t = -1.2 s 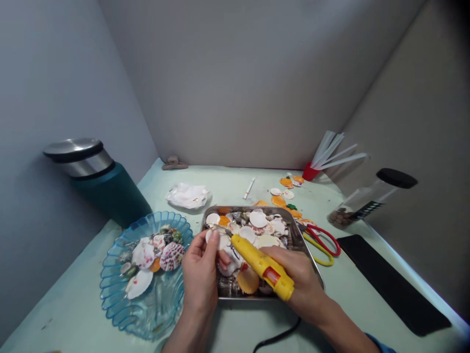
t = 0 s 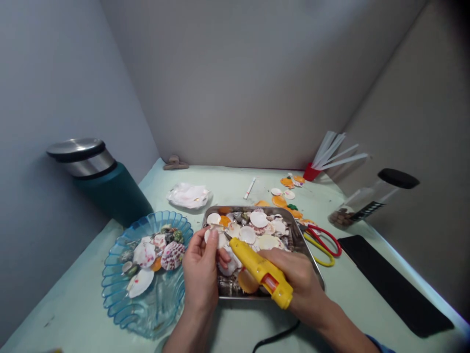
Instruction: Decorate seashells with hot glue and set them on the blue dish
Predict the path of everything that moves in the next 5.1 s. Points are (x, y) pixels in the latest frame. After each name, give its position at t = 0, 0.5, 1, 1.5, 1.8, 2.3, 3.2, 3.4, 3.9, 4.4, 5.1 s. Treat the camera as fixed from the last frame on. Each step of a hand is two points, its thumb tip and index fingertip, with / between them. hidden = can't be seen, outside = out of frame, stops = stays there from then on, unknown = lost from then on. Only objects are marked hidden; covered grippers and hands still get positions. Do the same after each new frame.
yellow hot glue gun: (260, 270) (258, 268) (264, 263) (265, 263) (264, 263) (263, 262) (262, 265) (262, 265) (263, 265) (263, 265) (268, 263)
small white seashell: (215, 236) (216, 237) (216, 237) (221, 239) (224, 240) (226, 242) (222, 239) stops
left hand: (220, 230)/(216, 230) (221, 231)/(217, 232) (221, 231)/(217, 233) (226, 233)/(224, 236) (230, 234)/(229, 237) (234, 237)/(233, 240) (230, 234)/(230, 238) (229, 234)/(228, 237) (223, 233)/(222, 235) (223, 232)/(221, 234) (228, 234)/(226, 235)
right hand: (257, 274)/(257, 271) (256, 273)/(256, 269) (263, 266)/(260, 263) (262, 267)/(259, 261) (262, 268)/(259, 260) (262, 267)/(259, 259) (260, 271)/(258, 267) (259, 271)/(258, 266) (260, 270)/(258, 266) (260, 269)/(259, 266) (262, 270)/(260, 262)

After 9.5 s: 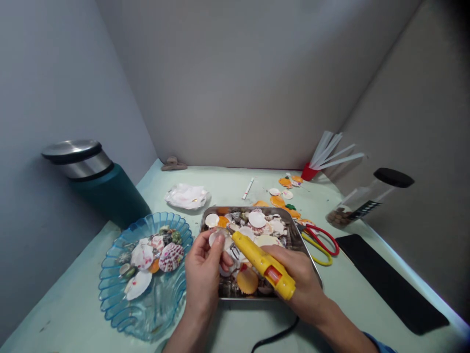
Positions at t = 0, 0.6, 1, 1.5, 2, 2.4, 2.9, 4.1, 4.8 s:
left hand: (224, 235)/(220, 233) (227, 236)/(225, 235) (229, 236)/(229, 233) (227, 235)/(230, 235) (228, 236)/(229, 233) (228, 235)/(229, 233) (226, 235)/(227, 233) (222, 234)/(222, 230) (220, 234)/(221, 232)

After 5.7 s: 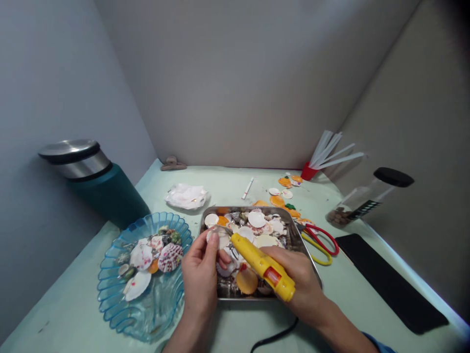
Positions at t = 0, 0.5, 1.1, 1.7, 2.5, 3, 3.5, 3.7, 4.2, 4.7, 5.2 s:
left hand: (218, 234)/(221, 232) (221, 235)/(222, 231) (226, 235)/(228, 233) (226, 235)/(231, 242) (224, 235)/(227, 233) (224, 235)/(227, 233) (225, 235)/(229, 235) (225, 235)/(229, 239) (225, 235)/(229, 235) (225, 235)/(228, 232) (225, 235)/(227, 231)

